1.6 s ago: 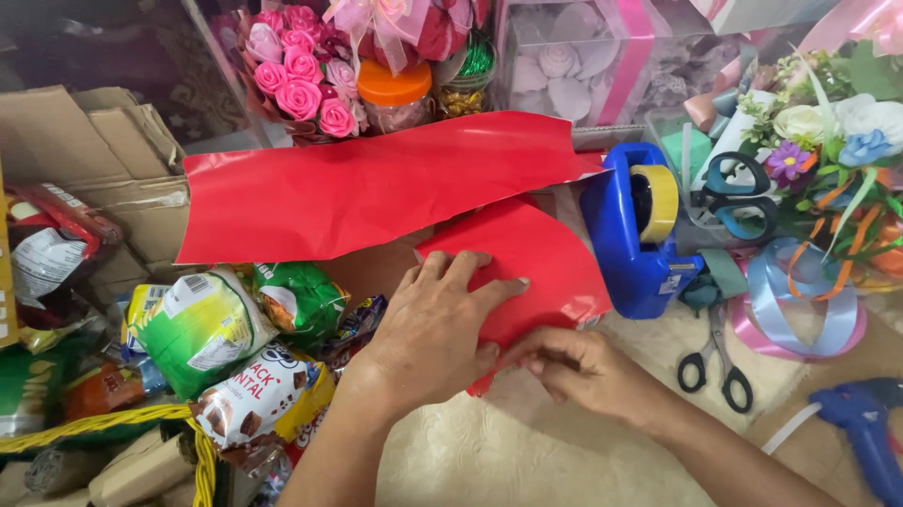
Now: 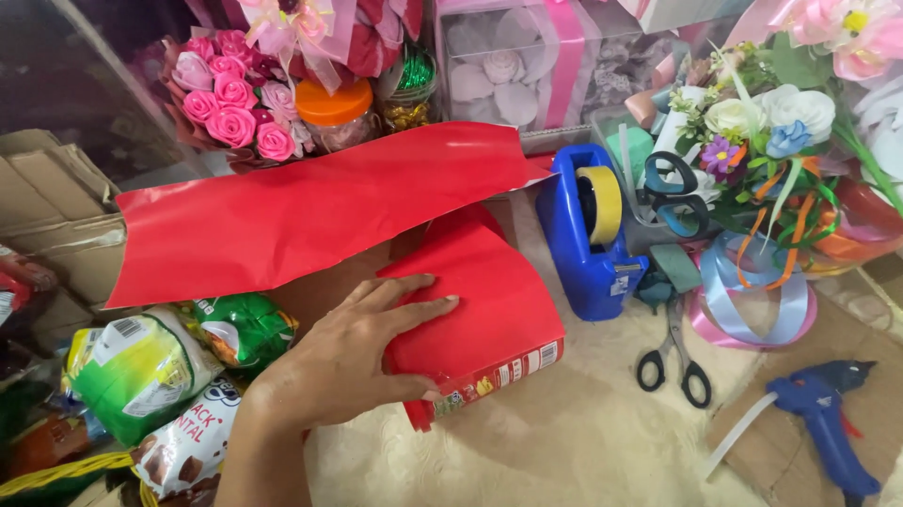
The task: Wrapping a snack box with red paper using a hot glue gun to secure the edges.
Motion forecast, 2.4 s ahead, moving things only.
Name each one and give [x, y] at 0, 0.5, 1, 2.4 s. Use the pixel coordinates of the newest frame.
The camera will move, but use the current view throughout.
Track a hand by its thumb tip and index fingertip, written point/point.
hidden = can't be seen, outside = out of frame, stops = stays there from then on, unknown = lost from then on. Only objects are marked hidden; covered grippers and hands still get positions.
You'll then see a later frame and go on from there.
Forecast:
left hand: [435, 391]/[455, 302] [435, 389]/[455, 302] [432, 387]/[454, 301] [438, 374]/[449, 283]

